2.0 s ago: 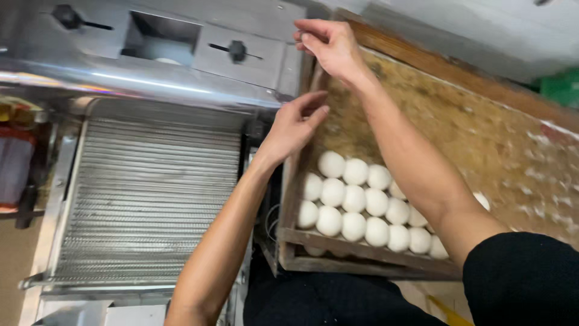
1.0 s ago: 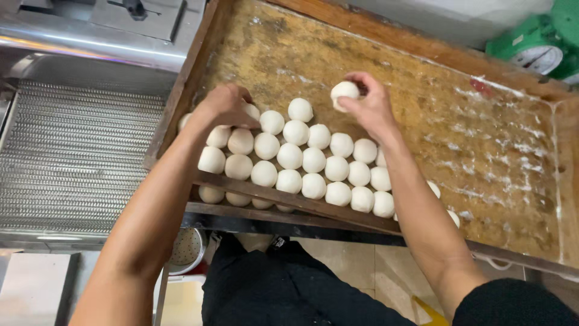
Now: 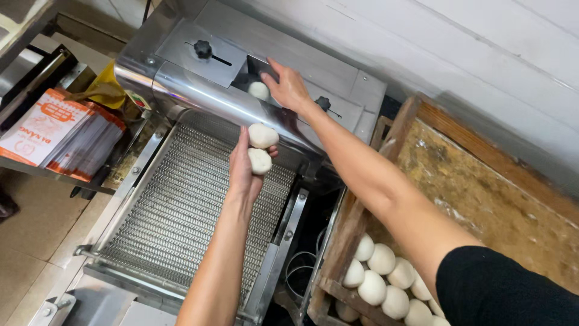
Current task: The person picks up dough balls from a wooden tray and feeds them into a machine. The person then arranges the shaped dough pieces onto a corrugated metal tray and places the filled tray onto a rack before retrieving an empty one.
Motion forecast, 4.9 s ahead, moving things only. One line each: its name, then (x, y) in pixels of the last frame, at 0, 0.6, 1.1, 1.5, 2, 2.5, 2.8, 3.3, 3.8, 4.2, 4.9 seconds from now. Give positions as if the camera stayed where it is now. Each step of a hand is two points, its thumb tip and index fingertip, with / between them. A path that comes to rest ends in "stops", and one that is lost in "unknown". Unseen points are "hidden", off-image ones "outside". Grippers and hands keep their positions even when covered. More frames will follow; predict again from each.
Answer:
white dough ball: (260, 161) (268, 135) (264, 81) hidden hidden hidden hidden hidden hidden hidden hidden
white dough ball: (263, 136) (255, 90) hidden hidden hidden hidden hidden hidden hidden hidden hidden
left hand: (241, 129)/(262, 129) (232, 119)/(264, 108) (238, 127)/(258, 113) (201, 188)/(226, 170) outside outside outside outside outside outside outside
right hand: (259, 72)/(266, 53) (260, 68)/(263, 53) (264, 86)/(266, 72) (337, 104)/(332, 87) outside outside outside outside outside outside outside

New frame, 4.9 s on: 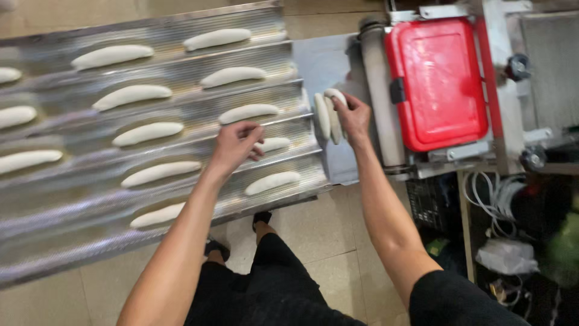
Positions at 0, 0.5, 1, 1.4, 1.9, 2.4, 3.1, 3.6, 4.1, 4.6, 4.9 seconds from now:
shaped dough roll: (337, 101) (106, 185) (35, 245) (35, 245) (35, 245) (35, 245) (35, 245) hidden hidden hidden hidden
shaped dough roll: hidden hidden hidden (362, 124) (331, 106) (108, 213) (135, 240) hidden hidden hidden hidden
left hand: (262, 128)/(263, 128) (125, 146)/(134, 147) (119, 183)/(110, 184) (252, 155)/(254, 152) (272, 144)/(268, 135) (106, 186)/(113, 188) outside outside outside outside outside
right hand: (334, 99)/(336, 93) (161, 167)/(156, 145) (253, 134)/(253, 125) (365, 128)/(368, 131) (338, 110)/(334, 98) (136, 213)/(128, 194) outside outside outside (39, 169)/(46, 168) (177, 162)/(182, 170)

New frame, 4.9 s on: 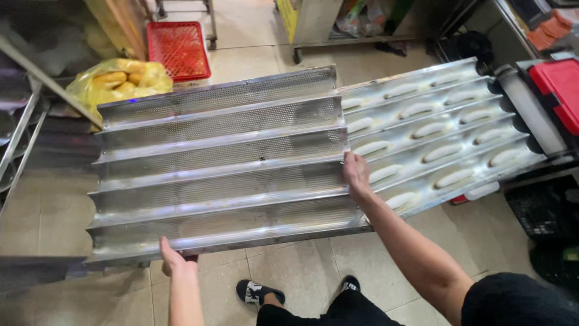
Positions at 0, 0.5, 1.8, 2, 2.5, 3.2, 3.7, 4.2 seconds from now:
corrugated metal tray: (222, 163) (287, 138) (328, 142) (332, 161) (332, 161) hidden hidden hidden
left hand: (159, 235)/(170, 241) (234, 197)/(236, 209) (320, 176)/(321, 193) (509, 204)/(489, 215) outside outside outside outside
right hand: (348, 151)/(344, 163) (421, 139)/(422, 148) (412, 111)/(417, 111) (396, 143)/(398, 134) outside outside outside outside

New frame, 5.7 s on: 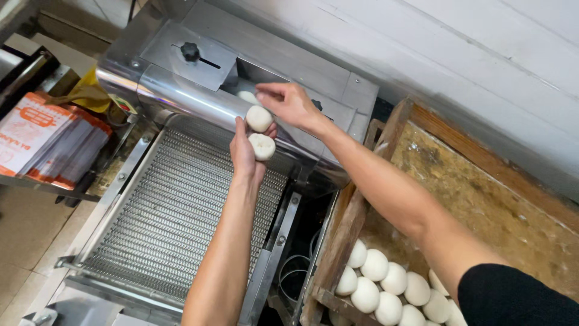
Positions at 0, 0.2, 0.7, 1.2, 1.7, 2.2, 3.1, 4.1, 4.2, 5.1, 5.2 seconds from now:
white dough ball: (262, 147) (272, 136) (278, 112) (264, 107) hidden hidden hidden hidden hidden hidden hidden
white dough ball: (259, 118) (265, 91) hidden hidden hidden hidden hidden hidden hidden hidden hidden
white dough ball: (465, 281) (465, 281) (465, 281) (465, 281) (465, 281) (485, 291) (419, 190) hidden hidden hidden hidden
white dough ball: (356, 254) (356, 254) (356, 254) (356, 254) hidden hidden hidden (265, 136) (267, 140) (245, 93) hidden
white dough ball: (375, 264) (375, 264) (375, 264) (375, 264) hidden hidden hidden (259, 93) (258, 80) hidden hidden
left hand: (236, 119)/(259, 114) (241, 115)/(258, 106) (237, 105)/(264, 97) (377, 203)/(375, 190) (379, 255)/(381, 242) (372, 249)/(378, 241) (405, 282)/(398, 254) (236, 111)/(255, 104) (236, 118)/(261, 111) (229, 173)/(249, 165) (237, 182)/(255, 178)
right hand: (262, 99)/(261, 86) (263, 102)/(264, 82) (275, 123)/(274, 99) (343, 101)/(338, 88) (467, 279)/(455, 254) (480, 305)/(469, 278) (430, 188)/(420, 168) (256, 100)/(260, 81) (252, 86)/(258, 68) (297, 71)/(295, 61) (319, 81)/(316, 71)

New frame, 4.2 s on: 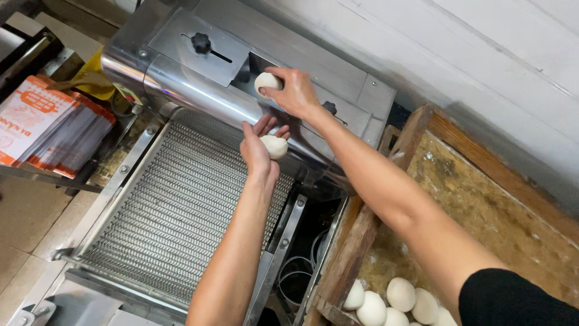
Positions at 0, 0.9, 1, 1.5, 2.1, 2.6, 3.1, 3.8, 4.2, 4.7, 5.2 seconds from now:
white dough ball: (274, 147) (253, 96) hidden hidden hidden hidden hidden hidden hidden hidden hidden
left hand: (243, 123)/(269, 116) (234, 181)/(254, 172) (242, 190)/(260, 186) outside outside outside outside outside outside outside outside
right hand: (262, 90)/(268, 71) (310, 76)/(308, 65) (333, 88)/(330, 77) outside/(213, 322) outside outside outside outside outside outside outside

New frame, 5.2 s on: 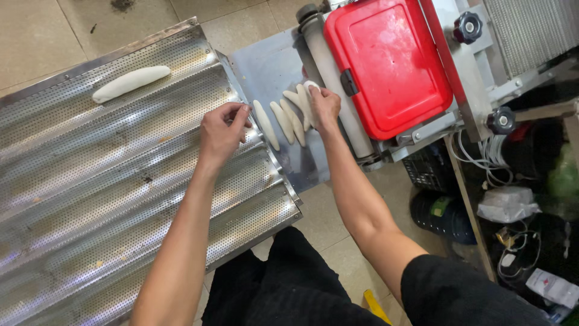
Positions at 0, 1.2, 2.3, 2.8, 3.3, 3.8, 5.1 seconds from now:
shaped dough roll: (312, 92) (186, 111) stops
shaped dough roll: hidden (318, 102) (208, 141) stops
shaped dough roll: hidden hidden (330, 94) (286, 153) (223, 210) (253, 195) (253, 195)
shaped dough roll: hidden hidden hidden (317, 97) (317, 97) (310, 96) (247, 205)
left hand: (248, 108)/(250, 110) (224, 110)/(222, 108) (198, 127)/(192, 134) (262, 129)/(254, 113) (214, 175)/(199, 178) (217, 150)/(213, 151) (244, 139)/(240, 136)
right hand: (311, 86)/(313, 89) (315, 103)/(321, 96) (321, 102)/(334, 108) (292, 119)/(283, 110) (287, 116)/(286, 114) (308, 97)/(321, 88) (315, 90)/(323, 83)

